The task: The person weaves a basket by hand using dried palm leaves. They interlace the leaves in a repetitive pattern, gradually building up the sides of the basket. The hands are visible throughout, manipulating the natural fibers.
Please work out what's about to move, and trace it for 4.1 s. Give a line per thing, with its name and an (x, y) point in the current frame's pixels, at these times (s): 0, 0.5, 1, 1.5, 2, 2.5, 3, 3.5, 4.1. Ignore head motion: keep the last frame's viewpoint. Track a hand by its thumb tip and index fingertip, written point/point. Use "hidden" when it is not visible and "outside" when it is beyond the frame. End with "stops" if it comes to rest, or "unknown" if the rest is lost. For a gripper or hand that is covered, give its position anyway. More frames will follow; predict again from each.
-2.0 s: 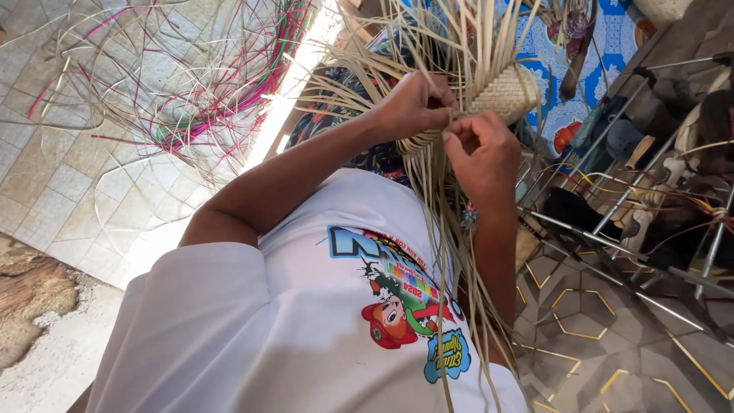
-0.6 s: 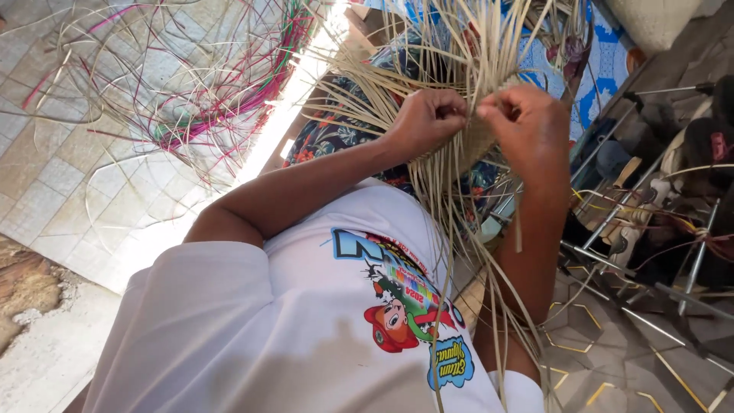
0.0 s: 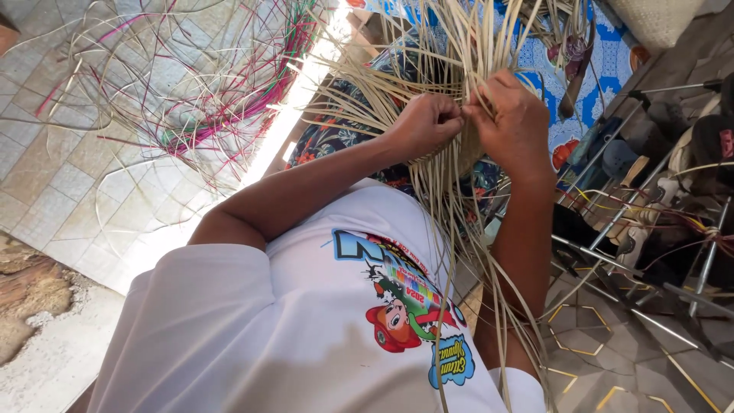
partly woven palm-leaf basket: (473, 124) (478, 115) (482, 123) (482, 136) (474, 132) (472, 129) (479, 124) (485, 124) (478, 130)
left hand: (455, 123)/(451, 136) (465, 119)/(459, 131) (466, 124)/(464, 131) (468, 126)/(459, 133) (472, 115)/(472, 123) (475, 109)/(463, 126) (473, 118)/(463, 126) (473, 124)/(469, 125) (473, 114)/(472, 119)
right hand: (469, 107)/(479, 109) (459, 152)/(467, 164) (469, 143)/(470, 157) (504, 75)/(493, 84) (475, 112)/(490, 104) (480, 86)/(485, 90) (554, 176)/(559, 167) (535, 134)/(512, 121) (477, 119)/(492, 124)

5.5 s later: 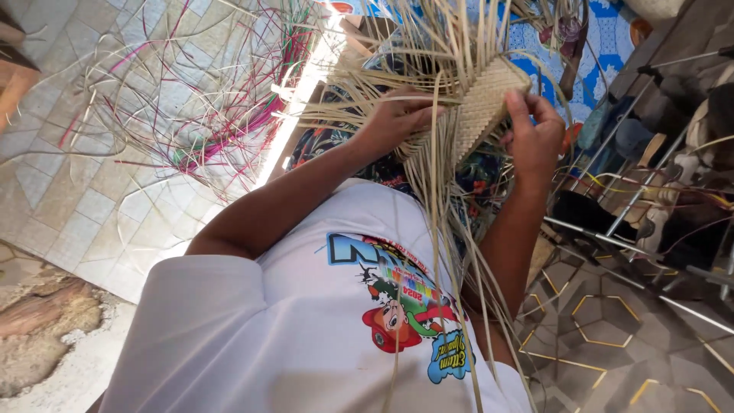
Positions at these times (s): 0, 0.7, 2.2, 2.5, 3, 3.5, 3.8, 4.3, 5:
partly woven palm-leaf basket: (473, 112) (476, 118) (465, 131) (463, 130) (471, 122) (470, 120) (464, 129) (460, 122) (468, 117)
left hand: (440, 110)/(445, 107) (463, 107)/(455, 114) (460, 117)/(459, 121) (462, 116)/(446, 127) (451, 116)/(441, 128) (452, 120)/(442, 130) (456, 117)/(441, 127) (463, 107)/(453, 121) (460, 110)/(444, 123)
right hand: (513, 93)/(512, 102) (529, 95)/(523, 107) (482, 110)/(482, 104) (467, 106)/(477, 105) (475, 140)/(475, 156) (457, 143)/(452, 153) (468, 102)/(462, 111) (462, 104)/(471, 97) (517, 123)/(510, 150)

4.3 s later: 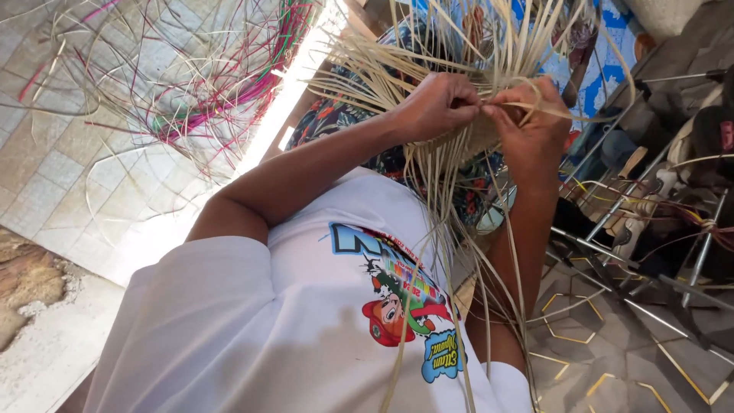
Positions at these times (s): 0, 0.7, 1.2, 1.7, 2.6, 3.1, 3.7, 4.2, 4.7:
left hand: (480, 109)/(468, 122) (475, 111)/(459, 123) (481, 122)/(477, 124) (481, 119)/(482, 118) (480, 109)/(480, 111) (477, 99)/(469, 113) (481, 110)/(468, 117) (485, 121)/(476, 124) (483, 124)/(479, 125)
right hand: (482, 106)/(494, 100) (544, 133)/(531, 158) (501, 107)/(494, 116) (569, 73)/(559, 76) (484, 105)/(497, 102) (476, 126)/(484, 122) (626, 164)/(592, 157) (497, 140)/(498, 128) (492, 125)/(491, 115)

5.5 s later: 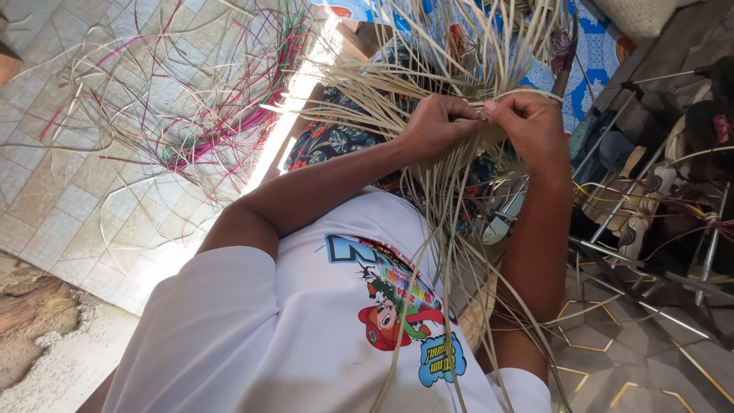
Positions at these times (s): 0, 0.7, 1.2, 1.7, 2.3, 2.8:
left hand: (481, 124)/(483, 125) (473, 121)/(473, 127) (471, 113)/(470, 112) (475, 125)/(471, 127) (476, 128)/(473, 130) (427, 103)/(429, 105)
right hand: (481, 105)/(488, 124) (468, 112)/(476, 134) (387, 118)/(393, 121) (267, 179)/(276, 175) (338, 153)/(340, 126) (518, 118)/(528, 103)

